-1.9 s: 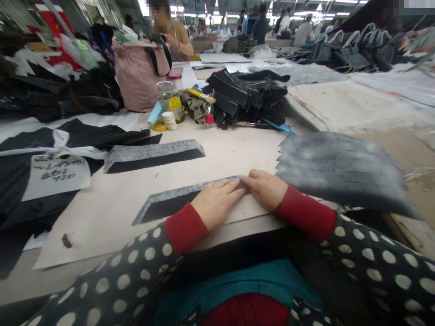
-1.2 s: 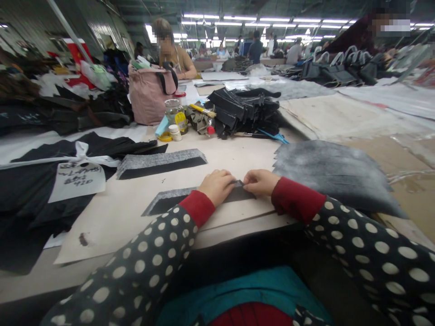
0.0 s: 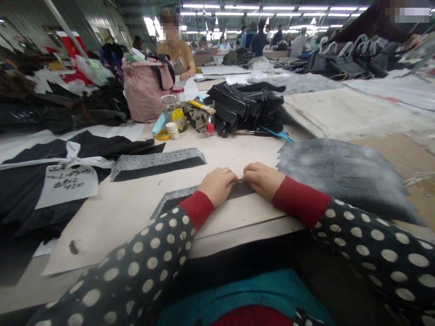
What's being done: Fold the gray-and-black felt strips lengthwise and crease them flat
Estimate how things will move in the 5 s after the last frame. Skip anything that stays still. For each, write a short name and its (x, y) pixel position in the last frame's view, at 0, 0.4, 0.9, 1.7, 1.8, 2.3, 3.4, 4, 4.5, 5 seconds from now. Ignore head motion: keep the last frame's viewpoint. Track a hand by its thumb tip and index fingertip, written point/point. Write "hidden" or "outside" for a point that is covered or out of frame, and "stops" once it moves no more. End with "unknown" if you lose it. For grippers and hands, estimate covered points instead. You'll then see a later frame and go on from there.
black felt strip with gray edge: (211, 194) (217, 193) (223, 188) (214, 189) (213, 190) (210, 191) (215, 191) (217, 201) (228, 237) (224, 232)
left hand: (234, 182)/(236, 183) (227, 184)/(234, 180) (222, 181)/(227, 180) (207, 185)/(213, 182) (207, 185)/(213, 184) (195, 187)/(202, 182) (178, 192)/(188, 191) (181, 195)/(186, 179) (210, 186)/(209, 180) (196, 179)/(203, 176)
right hand: (250, 181)/(243, 183) (242, 183)/(244, 181) (246, 180)/(232, 178) (232, 183)/(220, 180) (229, 184)/(218, 183) (215, 187)/(217, 184) (197, 192)/(193, 193) (230, 208)/(223, 195) (211, 182)/(212, 179) (213, 181)/(207, 178)

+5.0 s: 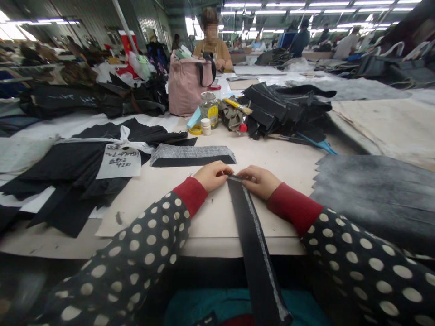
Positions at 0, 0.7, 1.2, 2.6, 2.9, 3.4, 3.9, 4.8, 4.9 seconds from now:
black felt strip with gray edge: (249, 235) (247, 236) (249, 239) (273, 203) (265, 189) (268, 188) (270, 186) (262, 188) (265, 185)
left hand: (226, 177)/(233, 175) (220, 179)/(228, 179) (234, 185)/(241, 177) (227, 182)/(227, 178) (226, 181)/(228, 177) (224, 175)/(228, 171) (225, 176)/(227, 177) (230, 176)/(230, 180) (229, 174)/(229, 179)
right hand: (243, 182)/(236, 178) (243, 184)/(236, 185) (249, 177)/(244, 175) (248, 189)/(244, 180) (242, 178)/(235, 176) (236, 179)/(230, 174) (235, 179)/(231, 177) (233, 177)/(234, 180) (233, 175)/(234, 178)

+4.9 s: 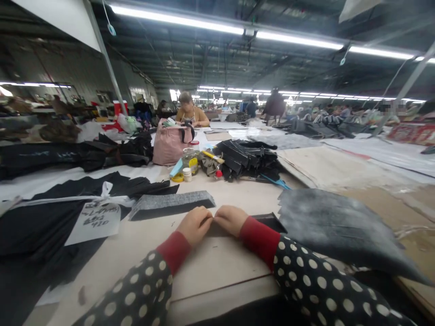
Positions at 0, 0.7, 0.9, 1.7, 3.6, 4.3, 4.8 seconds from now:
black felt strip with gray edge: (241, 225) (231, 219) (230, 218) (231, 148) stops
smooth gray felt strip: hidden hidden hidden hidden hidden (190, 247) (213, 242)
left hand: (210, 219)/(210, 224) (196, 206)/(197, 210) (196, 205)/(197, 209) (196, 210)/(198, 202) (197, 202)/(200, 198) (172, 192)/(174, 186) (182, 186)/(184, 182)
right hand: (214, 219)/(215, 223) (250, 215)/(249, 219) (255, 211)/(255, 215) (265, 156)/(264, 155) unknown

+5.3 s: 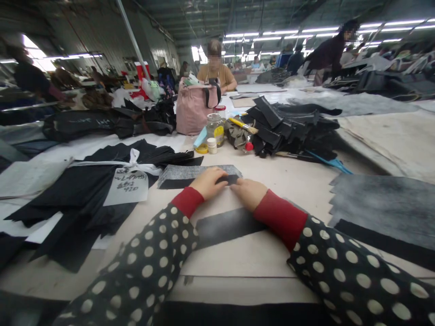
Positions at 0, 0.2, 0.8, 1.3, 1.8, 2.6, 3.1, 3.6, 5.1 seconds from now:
smooth gray felt strip: (238, 222) (238, 222) (238, 222) (238, 222) (255, 208) (254, 215) (254, 215) hidden hidden
black felt strip with speckled gray edge: (198, 177) (199, 177) hidden hidden hidden (272, 220) (257, 216) (255, 215) (255, 212)
right hand: (236, 191)/(234, 192) (236, 189)/(231, 186) (228, 189)/(231, 187) (230, 187)/(230, 179) (234, 223)/(236, 222) (308, 203)/(310, 211) (297, 205)/(304, 211) (291, 208)/(298, 210) (291, 208)/(298, 203)

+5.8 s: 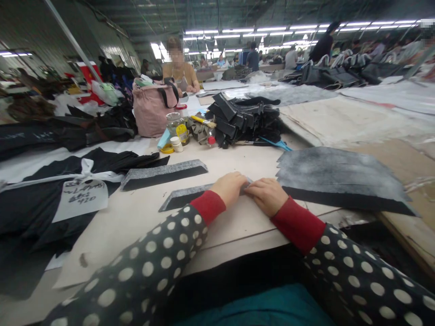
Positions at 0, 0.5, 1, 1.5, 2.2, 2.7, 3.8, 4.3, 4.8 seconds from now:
left hand: (241, 187)/(246, 189) (246, 190)/(256, 189) (246, 190)/(254, 188) (244, 190)/(252, 188) (246, 190)/(255, 185) (249, 193)/(256, 189) (241, 187)/(249, 187) (238, 184)/(239, 180) (235, 185)/(238, 184)
right hand: (252, 194)/(244, 192) (267, 180)/(262, 182) (257, 186)/(259, 187) (261, 189)/(252, 186) (265, 194)/(257, 192) (259, 184)/(250, 181) (252, 184)/(248, 185) (251, 185)/(249, 182) (250, 186)/(244, 183)

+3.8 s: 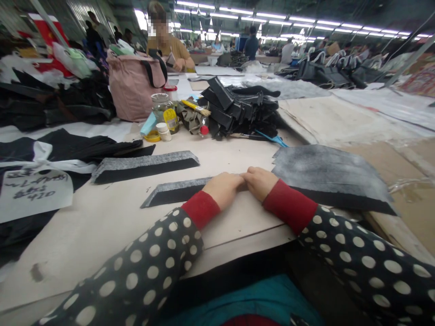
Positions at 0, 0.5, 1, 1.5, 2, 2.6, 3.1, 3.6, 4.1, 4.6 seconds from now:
black felt strip with speckled gray edge: (194, 189) (200, 182) (199, 193) (201, 196) (216, 194) (212, 192) stops
left hand: (236, 184)/(244, 184) (232, 181)/(233, 176) (229, 182)/(232, 180) (229, 183)/(234, 184) (216, 185)/(223, 182) (220, 187)/(227, 187) (206, 188)/(214, 185) (198, 188)/(208, 185) (191, 192)/(200, 192) (178, 196)/(186, 190)
right hand: (247, 181)/(242, 182) (246, 182)/(243, 179) (244, 183)/(238, 179) (246, 183)/(239, 183) (240, 184)/(243, 181) (235, 188)/(233, 189) (228, 188)/(220, 183) (215, 191)/(219, 189) (211, 193)/(208, 194) (203, 193)/(196, 189)

